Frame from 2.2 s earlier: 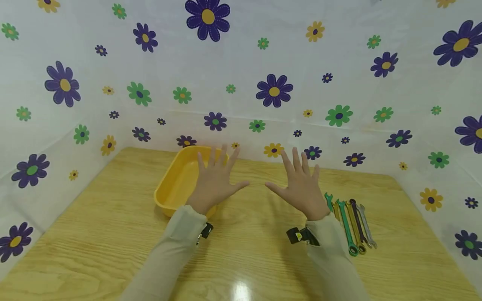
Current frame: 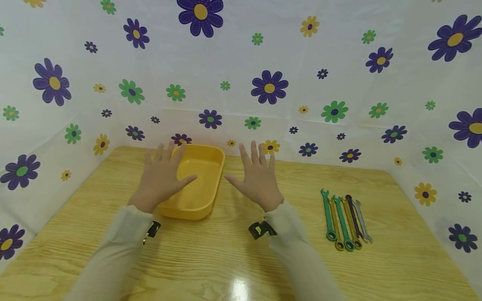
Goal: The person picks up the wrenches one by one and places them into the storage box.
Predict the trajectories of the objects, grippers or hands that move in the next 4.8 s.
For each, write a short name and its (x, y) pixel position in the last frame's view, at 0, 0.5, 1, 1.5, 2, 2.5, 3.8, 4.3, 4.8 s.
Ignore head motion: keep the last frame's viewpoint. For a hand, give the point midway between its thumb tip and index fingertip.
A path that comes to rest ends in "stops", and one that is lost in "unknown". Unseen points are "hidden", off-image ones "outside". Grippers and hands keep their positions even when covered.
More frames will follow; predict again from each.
left hand: (186, 159) (176, 159) (172, 162) (166, 162) (164, 164) (162, 170) stops
right hand: (226, 159) (224, 159) (219, 160) (215, 161) (213, 165) (213, 172) (212, 181) stops

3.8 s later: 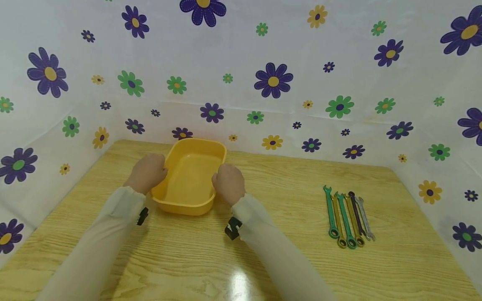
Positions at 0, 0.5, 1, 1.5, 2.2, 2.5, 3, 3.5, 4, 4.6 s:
yellow plastic storage box: (191, 176) (191, 176) (192, 175) (204, 175) (224, 188) (232, 192) (242, 197) (250, 199) (255, 201) (258, 203)
left hand: (162, 169) (160, 168) (161, 168) (171, 170) (189, 184) (195, 189) (205, 192) (213, 195) (218, 196) (220, 198)
right hand: (214, 177) (215, 178) (217, 177) (229, 175) (250, 186) (256, 191) (266, 195) (273, 199) (277, 200) (278, 202)

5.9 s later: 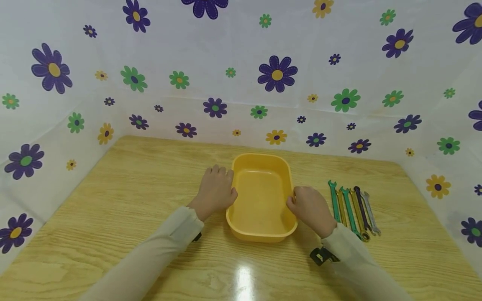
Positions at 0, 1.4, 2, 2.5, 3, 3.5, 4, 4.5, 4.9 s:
right hand: (282, 198) (287, 190) (299, 187) (318, 186) (331, 187) (346, 188) (351, 189) (353, 190) (356, 192)

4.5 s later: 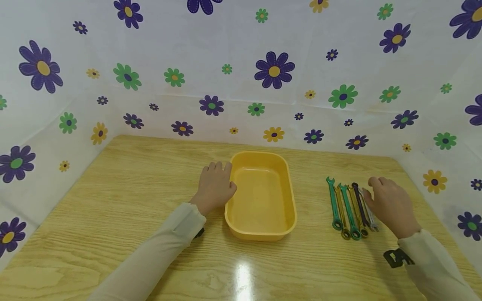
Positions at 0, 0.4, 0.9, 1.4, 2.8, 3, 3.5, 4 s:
right hand: (351, 187) (354, 189) (355, 190) (354, 190) (352, 199) stops

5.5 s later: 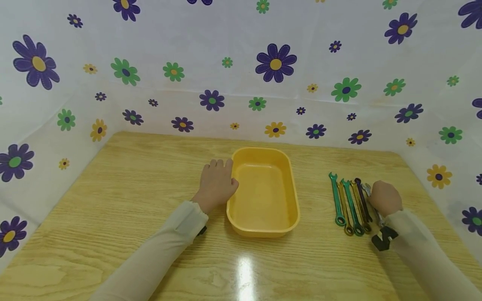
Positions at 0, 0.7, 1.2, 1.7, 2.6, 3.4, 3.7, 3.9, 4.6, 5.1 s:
small silver wrench: (374, 205) (373, 205) (375, 204) (375, 204) (376, 204) (376, 202) (375, 198) (373, 196) (361, 180) (340, 169)
right hand: (356, 196) (357, 195) (359, 196) (357, 197) (357, 198) (357, 197) (354, 193) (353, 190) (343, 176) (323, 168)

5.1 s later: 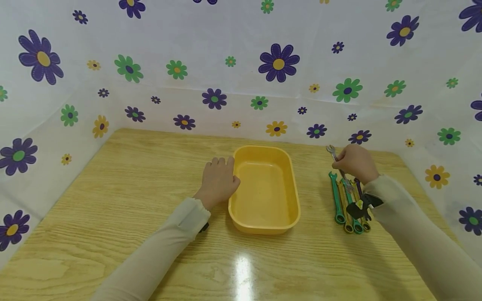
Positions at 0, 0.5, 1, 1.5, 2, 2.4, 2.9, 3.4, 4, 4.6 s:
small silver wrench: (340, 169) (322, 163) (296, 161) (275, 166) (258, 167) (253, 174) (250, 178) (248, 181) (245, 184) (241, 185)
right hand: (324, 168) (306, 162) (283, 158) (262, 164) (248, 163) (241, 169) (240, 173) (238, 175) stops

